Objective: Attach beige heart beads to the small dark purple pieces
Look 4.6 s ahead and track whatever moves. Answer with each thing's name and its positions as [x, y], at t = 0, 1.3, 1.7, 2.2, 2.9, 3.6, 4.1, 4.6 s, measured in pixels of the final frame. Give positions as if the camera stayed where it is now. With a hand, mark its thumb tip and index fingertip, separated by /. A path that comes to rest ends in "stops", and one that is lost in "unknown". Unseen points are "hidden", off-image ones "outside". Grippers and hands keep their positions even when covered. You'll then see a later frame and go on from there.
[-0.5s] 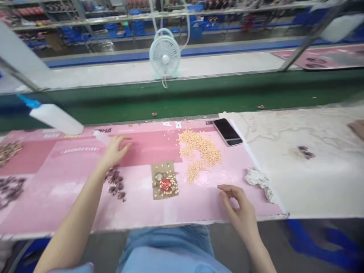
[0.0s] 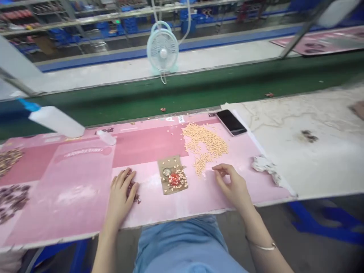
small dark purple piece: hidden hidden hidden [156, 178] [155, 184] [157, 182] [148, 149] [148, 134]
beige heart bead: hidden hidden hidden hidden [171, 184] [163, 187] hidden hidden
left hand: [136, 182]/[137, 172] [140, 179]/[145, 174] [148, 182]/[155, 178] [160, 187]/[163, 181] [157, 188]/[165, 177] [160, 185]/[160, 171] [140, 157]/[141, 153] unknown
right hand: [217, 173]/[214, 170] [213, 169]/[209, 171] [212, 172]/[210, 174] [183, 179]/[179, 185] [174, 184]/[183, 184] [166, 190]/[165, 200] [223, 167]/[225, 166] [222, 162]/[221, 167]

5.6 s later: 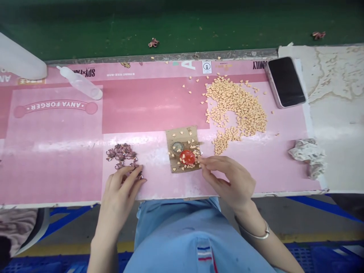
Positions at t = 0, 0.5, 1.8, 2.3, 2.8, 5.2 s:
small dark purple piece: [138, 174] [136, 180] [143, 175] [147, 223] [141, 229] [138, 208]
left hand: [141, 179]/[143, 166] [139, 183]/[139, 176] [145, 176]/[144, 168] [150, 224]/[148, 213] [145, 235]/[142, 218] [139, 209]/[135, 201]
right hand: [203, 162]/[200, 170] [196, 167]/[190, 173] [211, 171]/[213, 175] [210, 211]/[208, 217] [187, 199]/[184, 199] unknown

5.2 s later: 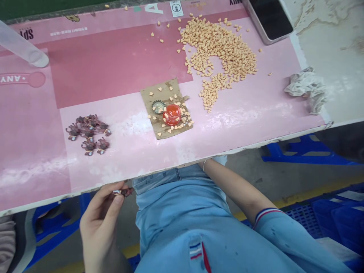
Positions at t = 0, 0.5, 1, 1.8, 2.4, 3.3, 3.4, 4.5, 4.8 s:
beige heart bead: hidden hidden hidden [180, 61] [166, 87] hidden hidden [189, 111] [193, 100]
left hand: [122, 192]/[117, 185] [119, 194]/[112, 189] [126, 158]/[122, 157] [164, 106]/[172, 98] [151, 103]/[164, 98] [172, 125]/[179, 127] [169, 126]/[177, 125] [126, 125]/[128, 108] [143, 126]/[143, 102]

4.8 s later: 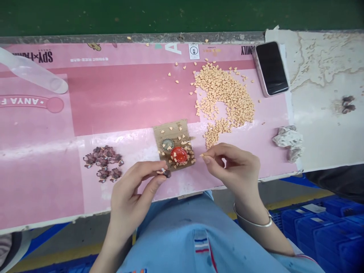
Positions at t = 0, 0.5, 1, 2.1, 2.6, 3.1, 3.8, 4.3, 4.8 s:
small dark purple piece: [164, 173] hidden hidden [153, 5] stops
beige heart bead: [201, 155] [186, 189] [181, 171] hidden hidden hidden hidden hidden hidden
beige heart bead: hidden hidden hidden hidden hidden [185, 192] [181, 183] [213, 151] hidden
left hand: [160, 175]/[164, 165] [173, 180]/[172, 175] [177, 171]/[168, 167] unknown
right hand: [203, 154]/[202, 161] [189, 180]/[186, 193] [190, 179]/[175, 177] [219, 155]/[213, 157] [216, 155]/[211, 159] [187, 192]/[183, 204] [185, 179]/[186, 189] [215, 149]/[214, 155] [165, 195]/[163, 196]

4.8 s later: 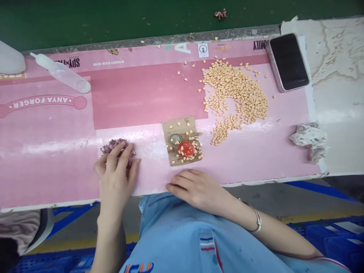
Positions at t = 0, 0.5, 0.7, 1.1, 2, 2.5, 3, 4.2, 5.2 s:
small dark purple piece: hidden hidden hidden hidden [198, 185] [199, 181] [203, 179] [173, 162] [175, 164]
beige heart bead: hidden hidden hidden [178, 186] [188, 179] [191, 177] [199, 176] [202, 147] [202, 147]
left hand: [136, 161]/[133, 144] [131, 151]/[135, 148] [128, 155]/[133, 152] [173, 184]/[174, 187] [186, 174]/[183, 184] [187, 173]/[183, 184] [189, 175]/[185, 183] [175, 170]/[173, 166] [176, 172]/[175, 167]
right hand: [172, 187]/[169, 188] [171, 186]/[170, 187] [170, 186]/[171, 189] [180, 186]/[177, 189] [191, 182]/[187, 181] [195, 178]/[189, 176] [201, 172]/[200, 173] [205, 145]/[202, 148] [204, 146]/[201, 148]

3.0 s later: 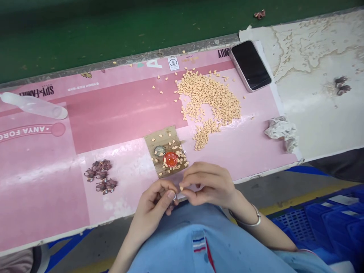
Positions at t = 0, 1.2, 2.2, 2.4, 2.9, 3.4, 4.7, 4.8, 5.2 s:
small dark purple piece: [175, 198] [145, 187] [149, 186] [149, 188] [145, 202] [145, 207] [116, 116] [96, 73] [77, 47]
beige heart bead: [181, 188] [187, 155] [187, 155] [187, 157] [173, 198] [164, 201] hidden hidden hidden
left hand: [173, 188]/[173, 195] [158, 186]/[158, 181] [161, 187]/[160, 181] [161, 188]/[160, 182] [162, 202]/[157, 204] [161, 206]/[157, 210] [114, 124]/[104, 120] [100, 75]/[89, 72] [99, 51]/[74, 35]
right hand: [182, 184]/[182, 185] [189, 153]/[187, 155] [188, 154]/[187, 155] [189, 158]/[186, 161] [170, 197]/[170, 199] [167, 202]/[162, 202] [220, 147]/[216, 144] [213, 146]/[210, 143] [211, 137]/[208, 140]

